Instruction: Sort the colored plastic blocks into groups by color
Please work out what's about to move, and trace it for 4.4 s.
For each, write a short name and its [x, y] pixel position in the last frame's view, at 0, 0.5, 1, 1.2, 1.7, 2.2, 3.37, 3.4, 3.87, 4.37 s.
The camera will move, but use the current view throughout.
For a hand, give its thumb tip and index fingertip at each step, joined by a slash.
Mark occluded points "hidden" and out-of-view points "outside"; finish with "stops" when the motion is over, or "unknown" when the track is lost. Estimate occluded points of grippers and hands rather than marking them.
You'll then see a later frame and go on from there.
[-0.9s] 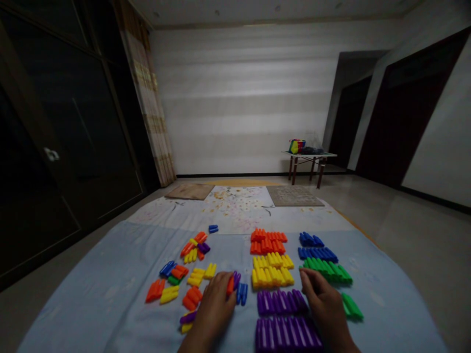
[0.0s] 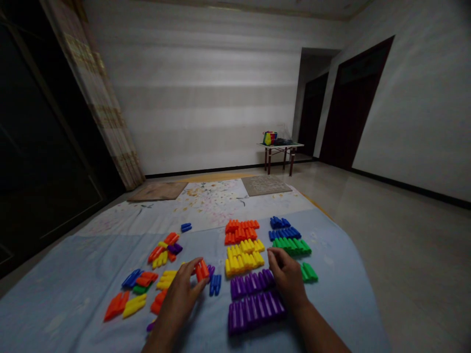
orange plastic block: [202, 270] [211, 270] [236, 243] [235, 244] [237, 248] [237, 250] [237, 250] [237, 250] [238, 248] [236, 242]
yellow plastic block: [183, 270] [183, 270] [183, 270] [183, 270] [183, 270] [183, 270] [199, 276] stops
left hand: [206, 277]/[203, 260] [212, 278]/[208, 260] [235, 250]/[232, 239] [234, 251]/[234, 240] [233, 249]/[230, 235] [182, 277]/[182, 272] [195, 278]/[193, 263] [197, 276]/[195, 262] [236, 247]/[229, 252] [237, 249]/[232, 251]

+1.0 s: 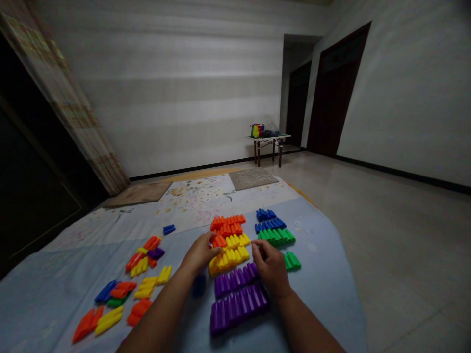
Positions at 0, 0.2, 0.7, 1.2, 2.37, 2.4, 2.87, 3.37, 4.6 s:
yellow plastic block: [164, 275] [164, 275] [164, 275] [164, 275] [180, 280] [180, 280] [178, 278] [178, 278] hidden
left hand: [219, 248]/[217, 237] [219, 249]/[219, 237] [217, 247]/[214, 233] [162, 284]/[163, 278] [176, 283]/[175, 267] [178, 280]/[177, 265] [220, 245]/[214, 251] [221, 246]/[217, 249] [206, 231]/[204, 240]

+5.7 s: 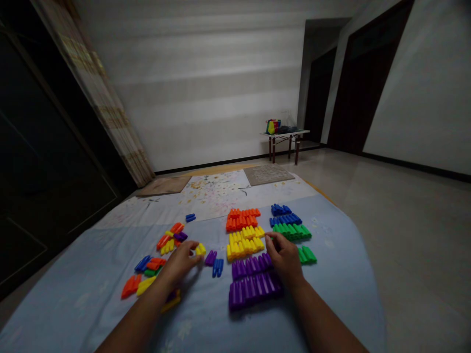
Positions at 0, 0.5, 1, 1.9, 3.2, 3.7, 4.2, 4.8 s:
yellow plastic block: [200, 250] [234, 231] [236, 235] stops
purple plastic block: [210, 258] hidden hidden [210, 259] [227, 256] [240, 260] [238, 261] [238, 267]
left hand: [203, 256]/[200, 245] [235, 238]/[235, 230] [235, 233]/[233, 227] [210, 269]/[211, 260] [230, 267]/[229, 253] [245, 268]/[247, 254] [241, 270]/[242, 258] [241, 300]/[245, 273]

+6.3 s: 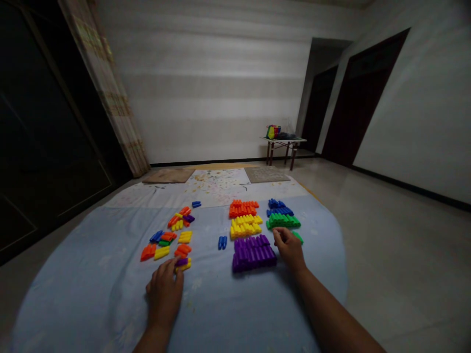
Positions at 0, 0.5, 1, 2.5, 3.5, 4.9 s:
purple plastic block: [182, 262] [189, 258] [222, 268] [239, 237] hidden hidden
left hand: [178, 268]/[179, 258] [191, 265]/[188, 257] [219, 270]/[224, 258] [241, 237]/[242, 233] [231, 227]/[232, 230] [191, 214]/[186, 223]

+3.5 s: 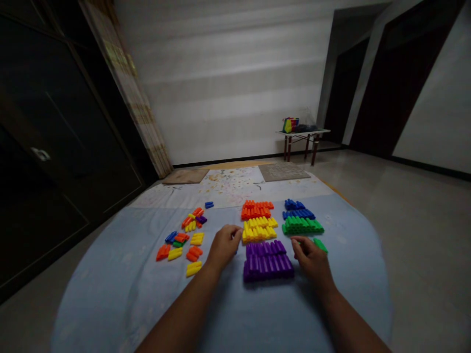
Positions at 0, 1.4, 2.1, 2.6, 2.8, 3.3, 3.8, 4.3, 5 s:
purple plastic block: [201, 220] [202, 218] [212, 233] [215, 240] [214, 241] [254, 228] [273, 240] stops
left hand: [241, 232]/[242, 234] [203, 214]/[198, 223] [215, 235]/[208, 237] [210, 246]/[220, 233] [208, 247]/[219, 233] [255, 236]/[254, 226] [275, 250]/[275, 237] [269, 230]/[267, 225] [237, 244]/[237, 247]

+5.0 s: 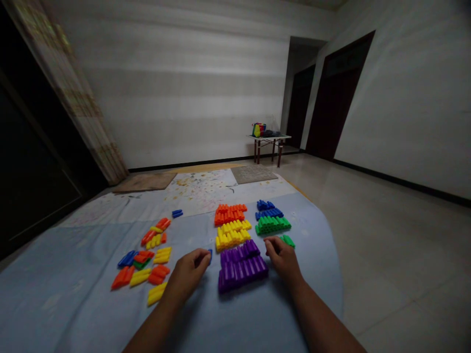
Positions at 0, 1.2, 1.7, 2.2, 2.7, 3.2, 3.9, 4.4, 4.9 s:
blue plastic block: [210, 254] [210, 254] [210, 254] [210, 254] [210, 254] [210, 254] [206, 260] [193, 260] [193, 261]
left hand: [211, 256]/[211, 259] [191, 251]/[191, 254] [172, 260]/[174, 258] [165, 264]/[169, 262] [188, 267]/[193, 264] [187, 270]/[194, 267] [182, 271]/[188, 266] [179, 270]/[185, 266] [184, 269]/[188, 266]
right hand: [266, 242]/[263, 244] [266, 243]/[263, 244] [265, 243]/[258, 246] [270, 242]/[264, 244] [243, 236]/[243, 239] [232, 246]/[234, 247] [211, 259]/[203, 260] [191, 269]/[196, 254] [228, 239]/[228, 238]

